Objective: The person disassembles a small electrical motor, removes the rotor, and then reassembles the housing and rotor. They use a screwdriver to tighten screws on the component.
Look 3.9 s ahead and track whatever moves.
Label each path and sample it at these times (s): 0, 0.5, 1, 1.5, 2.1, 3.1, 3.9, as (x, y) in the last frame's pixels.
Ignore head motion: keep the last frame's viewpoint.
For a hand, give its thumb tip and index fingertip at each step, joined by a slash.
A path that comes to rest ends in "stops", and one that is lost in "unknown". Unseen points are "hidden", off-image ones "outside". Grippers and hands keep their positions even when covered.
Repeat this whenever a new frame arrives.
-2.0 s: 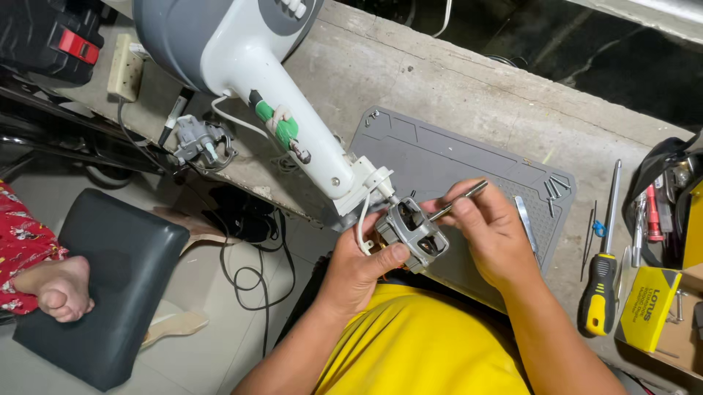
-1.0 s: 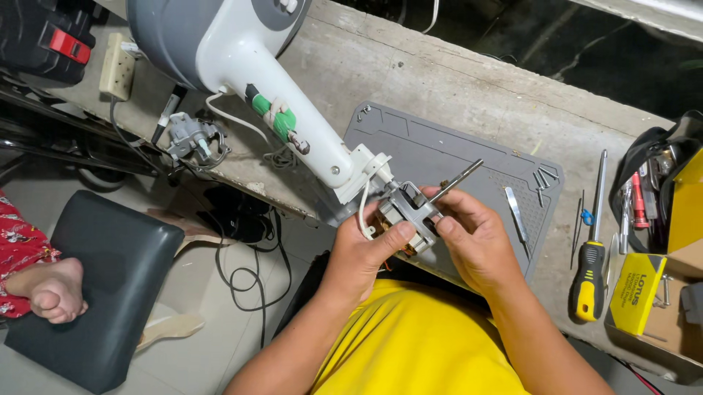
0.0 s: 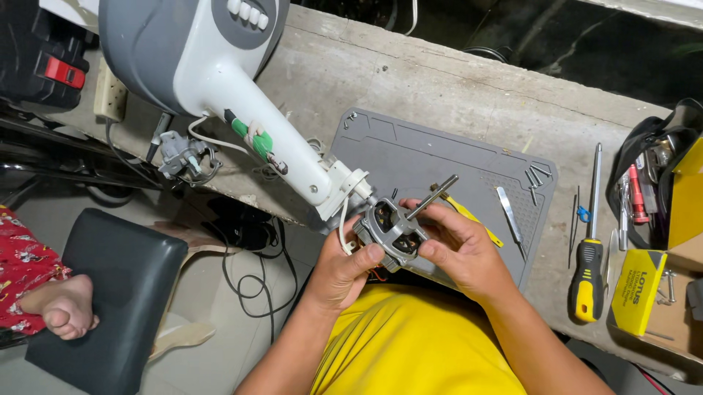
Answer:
fan motor with copper coils and shaft: (390, 233) (388, 233) (388, 238) (387, 238) (397, 223) (415, 207) (427, 192)
left hand: (391, 246)/(388, 212) (396, 254)/(384, 212) (384, 245)/(377, 214) (388, 250)/(381, 215) (400, 227)/(404, 208) (345, 199)/(386, 196) (309, 161)/(329, 124)
right hand: (413, 247)/(408, 203) (412, 249)/(408, 205) (411, 258)/(407, 216) (409, 258)/(405, 216) (409, 262)/(419, 230) (437, 233)/(445, 200) (452, 216)/(460, 184)

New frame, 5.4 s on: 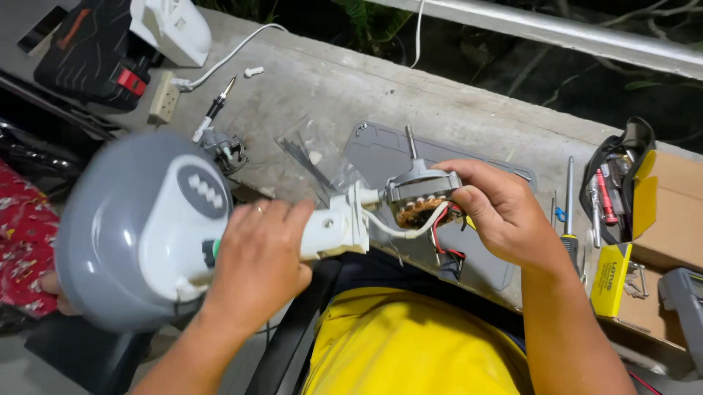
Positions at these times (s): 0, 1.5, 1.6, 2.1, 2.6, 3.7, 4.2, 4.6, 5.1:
white and grey fan stand: (203, 247) (231, 206) (234, 205) (220, 223) (233, 233) (264, 246) (214, 242) (263, 244) (262, 241)
fan motor with copper coils and shaft: (422, 195) (368, 142) (365, 142) (356, 158) (350, 165) (353, 167) (354, 167) (349, 167) (327, 170)
left hand: (284, 260)/(306, 210) (299, 163)/(316, 163) (306, 143)/(321, 154) (334, 158)/(355, 153) (328, 159)/(354, 146) (327, 165)/(347, 144) (328, 174)/(344, 150) (324, 175)/(344, 152) (325, 173)/(340, 155)
right hand: (460, 190)/(433, 174) (372, 107)/(367, 125) (369, 106)/(363, 124) (359, 125)/(358, 139) (349, 133)/(346, 142) (361, 216)/(384, 189) (241, 250)/(230, 231) (319, 232)/(321, 231) (302, 154)/(299, 136)

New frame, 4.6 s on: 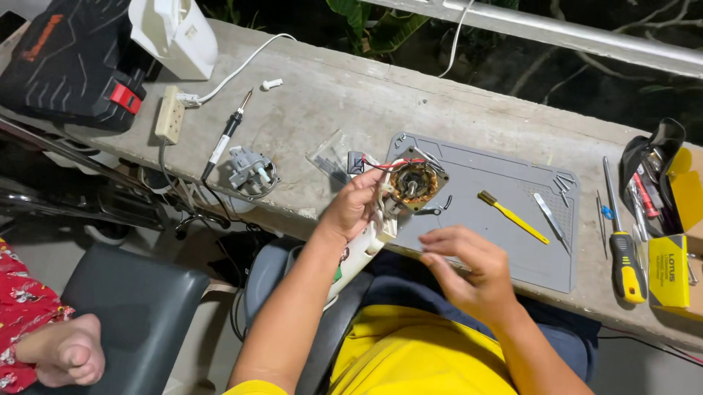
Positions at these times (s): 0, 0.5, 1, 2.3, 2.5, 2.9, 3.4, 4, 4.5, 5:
white and grey fan stand: (341, 274) (343, 271) (342, 273) (341, 273) (341, 271) (343, 269) (347, 266) (346, 266) (351, 254) (356, 252)
left hand: (391, 192)/(405, 166) (395, 190)/(406, 169) (373, 175)/(399, 161) (389, 189)/(397, 169) (394, 184)/(402, 162) (400, 181)/(408, 157) (395, 183)/(403, 159) (394, 188)/(401, 157) (400, 191)/(404, 157) (400, 189)/(405, 158)
right hand: (424, 255)/(424, 254) (405, 171)/(398, 151) (386, 164)/(393, 165) (465, 180)/(460, 170) (464, 189)/(459, 181) (424, 171)/(426, 163) (450, 190)/(451, 158) (453, 181)/(451, 174) (453, 178)/(449, 171) (459, 182)/(456, 169)

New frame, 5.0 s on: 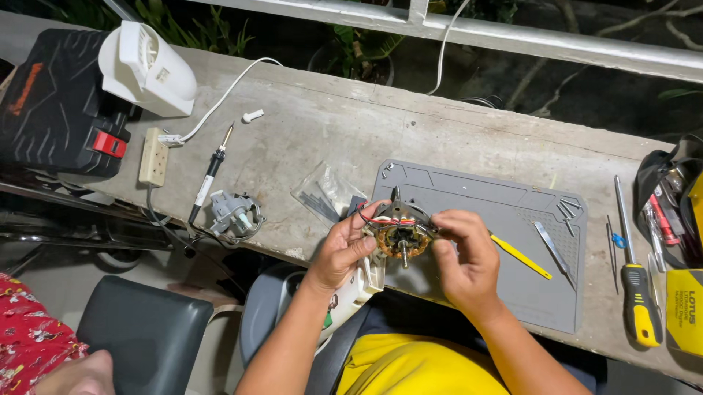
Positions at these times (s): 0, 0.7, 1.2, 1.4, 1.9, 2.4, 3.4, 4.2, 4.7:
white and grey fan stand: (335, 313) (329, 317) (325, 315) (324, 322) (330, 321) (325, 325) (323, 319) (320, 334) (318, 333)
fan motor with copper coils and shaft: (401, 233) (401, 230) (397, 227) (404, 227) (412, 220) (405, 227) (389, 232) (386, 246) (385, 243)
grey motor end housing with gearbox: (235, 214) (235, 214) (235, 214) (235, 214) (235, 214) (226, 214) (393, 280) (422, 255) (424, 244)
left hand: (379, 242)/(387, 202) (370, 232)/(380, 201) (372, 230)/(385, 204) (369, 233)/(378, 205) (384, 249)/(390, 208) (380, 245)/(387, 201) (363, 240)/(384, 213) (361, 253)/(385, 219) (359, 251)/(383, 220)
right hand: (440, 238)/(437, 221) (435, 234)/(435, 219) (386, 265)/(373, 260) (292, 318)/(280, 319) (256, 290)/(248, 280) (187, 264)/(185, 209) (329, 364)/(342, 315) (422, 314)/(404, 286) (437, 295)/(407, 277)

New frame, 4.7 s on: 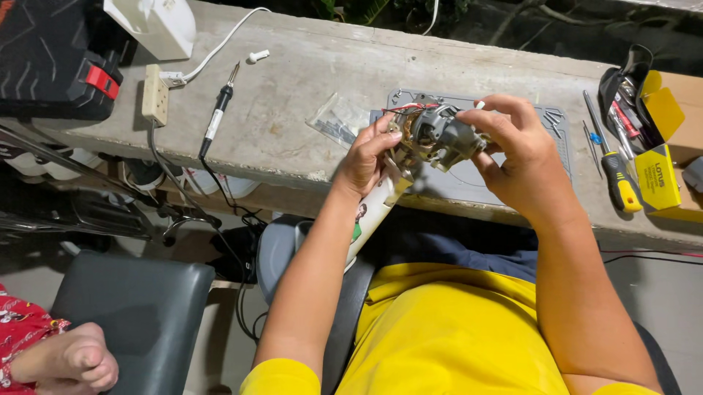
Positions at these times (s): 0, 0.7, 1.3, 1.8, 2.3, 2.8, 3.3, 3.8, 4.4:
grey motor end housing with gearbox: (450, 136) (450, 139) (448, 143) (455, 152) (508, 143) (510, 138) (506, 140) (483, 122) (448, 138)
right hand: (481, 152)/(463, 119) (442, 175)/(462, 116) (442, 181)/(456, 124) (454, 188)/(480, 134) (556, 157)/(534, 126) (562, 147)/(540, 111) (557, 144)/(534, 109) (495, 133)/(518, 84) (431, 180)/(479, 113)

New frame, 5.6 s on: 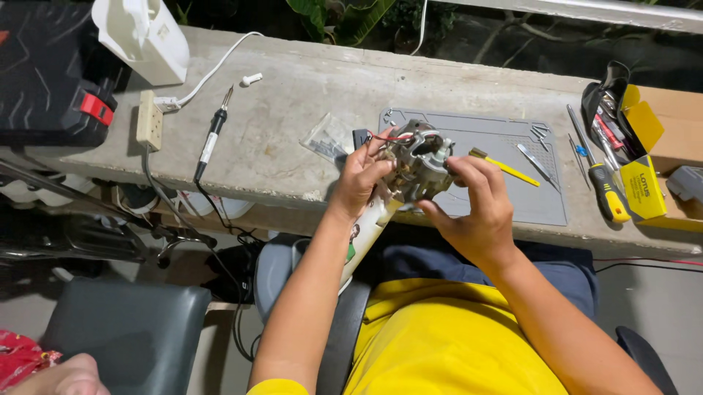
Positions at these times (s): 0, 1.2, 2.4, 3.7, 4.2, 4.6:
white and grey fan stand: (355, 250) (361, 228) (364, 227) (371, 229) (382, 222) (389, 218)
fan motor with copper coils and shaft: (413, 151) (416, 146) (413, 140) (414, 139) (419, 140) (421, 137)
left hand: (394, 164)/(396, 127) (389, 146)/(397, 132) (392, 167)/(377, 147) (420, 175)/(383, 162) (415, 176)/(377, 161) (419, 171)/(380, 153)
right hand: (420, 195)/(452, 157) (430, 191)/(454, 155) (429, 195)/(462, 159) (427, 200)/(458, 157) (451, 191)/(449, 130) (455, 190)/(446, 130)

